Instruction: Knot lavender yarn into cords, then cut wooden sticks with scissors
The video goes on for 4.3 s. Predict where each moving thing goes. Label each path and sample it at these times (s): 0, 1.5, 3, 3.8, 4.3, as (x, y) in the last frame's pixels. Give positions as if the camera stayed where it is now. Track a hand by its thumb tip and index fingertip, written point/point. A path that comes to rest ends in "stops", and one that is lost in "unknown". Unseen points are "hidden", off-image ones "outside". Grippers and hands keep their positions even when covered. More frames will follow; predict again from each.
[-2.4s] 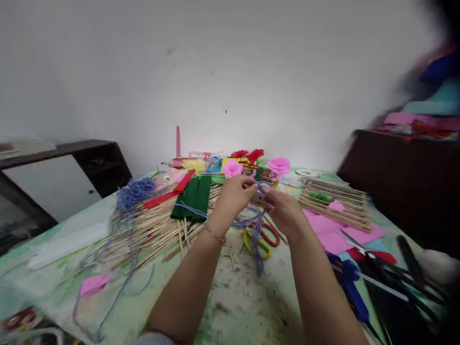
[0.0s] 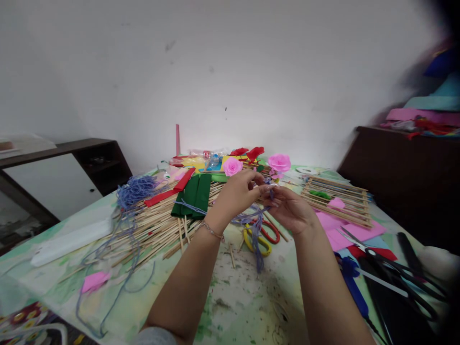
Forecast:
lavender yarn strands: (260, 211) (259, 213) (263, 214) (269, 211) (276, 212)
left hand: (269, 185)/(265, 184) (268, 181)/(262, 188) (271, 193)/(266, 201) (279, 193)/(272, 206) (287, 189)/(283, 189)
right hand: (269, 187)/(272, 185) (266, 186)/(265, 183) (275, 185)/(281, 192) (293, 177)/(299, 188) (288, 182)/(291, 192)

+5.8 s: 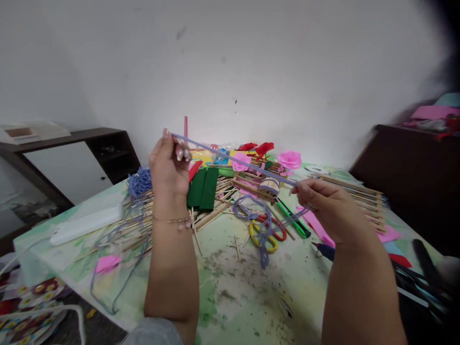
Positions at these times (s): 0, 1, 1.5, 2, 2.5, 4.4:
lavender yarn strands: (259, 192) (251, 207) (253, 208) (252, 210) (251, 212) (266, 222)
left hand: (171, 129)/(177, 146) (206, 186)/(206, 190) (201, 188)/(198, 188) (191, 180)/(191, 184) (208, 167)/(205, 164) (269, 208)/(272, 212)
right hand: (297, 186)/(295, 193) (295, 174)/(297, 171) (318, 193)/(322, 192) (285, 232)/(277, 234) (276, 234)/(272, 236) (269, 222)/(271, 225)

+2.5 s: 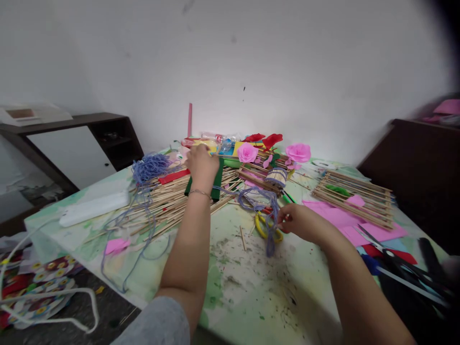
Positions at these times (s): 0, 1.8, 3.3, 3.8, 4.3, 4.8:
lavender yarn strands: (259, 203) (273, 214) (281, 216) stops
left hand: (216, 155)/(213, 153) (278, 200)/(280, 204) (290, 211)/(284, 220) (278, 216)/(278, 223) (257, 214)/(256, 218) (280, 208)/(279, 213)
right hand: (283, 226)/(280, 228) (277, 214)/(278, 217) (290, 210)/(292, 217) (300, 206)/(297, 209) (306, 203)/(300, 205) (303, 206)/(300, 204)

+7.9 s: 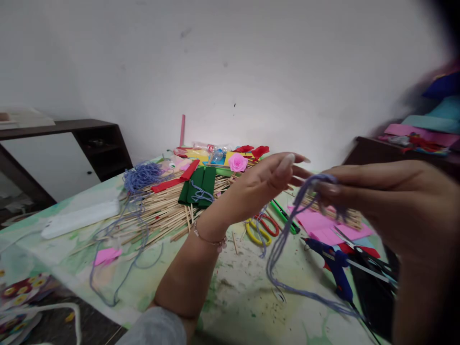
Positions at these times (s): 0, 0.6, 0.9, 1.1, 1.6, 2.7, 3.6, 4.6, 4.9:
lavender yarn strands: (291, 220) (265, 230) (267, 229) (268, 228) (270, 227) (259, 215) (230, 215) (269, 227) (268, 224)
left hand: (298, 164)/(310, 164) (292, 198)/(279, 211) (294, 197)/(281, 210) (288, 194)/(278, 209) (289, 193)/(276, 208) (233, 142)/(236, 153) (148, 150)/(156, 159) (304, 193)/(291, 207) (300, 194)/(292, 207)
right hand: (313, 189)/(307, 178) (288, 208)/(280, 204) (294, 207)/(284, 201) (298, 208)/(291, 206) (305, 211)/(297, 212) (325, 234)/(326, 239) unknown

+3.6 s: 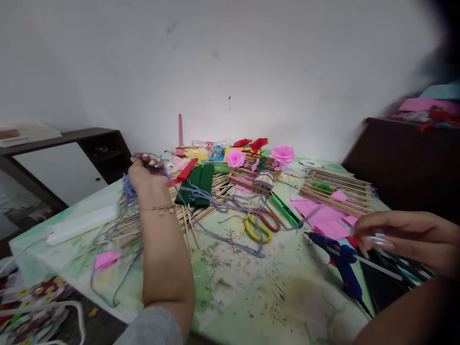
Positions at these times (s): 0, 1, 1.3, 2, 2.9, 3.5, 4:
lavender yarn strands: (226, 213) (258, 225) (258, 222) (258, 226) (258, 225) (259, 221) (257, 220)
left hand: (135, 153)/(143, 161) (293, 186)/(281, 202) (289, 187)/(283, 202) (290, 190)/(285, 205) (293, 218)/(289, 217) (286, 199)/(279, 213) (279, 190)/(277, 203)

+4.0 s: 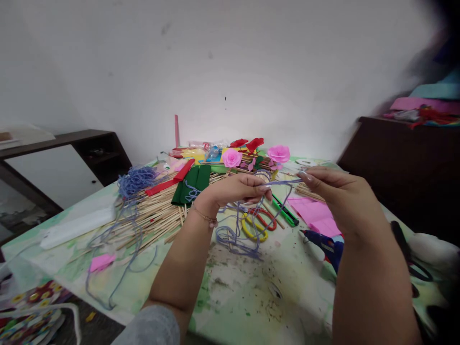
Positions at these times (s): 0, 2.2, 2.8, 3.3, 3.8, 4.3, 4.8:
lavender yarn strands: (252, 218) hidden (266, 166) (230, 218) (237, 216) (241, 215) (248, 205)
left hand: (272, 189)/(271, 201) (281, 218)/(271, 221) (231, 138)/(246, 144) (253, 163)/(256, 174) (256, 164)/(261, 174) (256, 161)/(264, 171) (239, 150)/(247, 158)

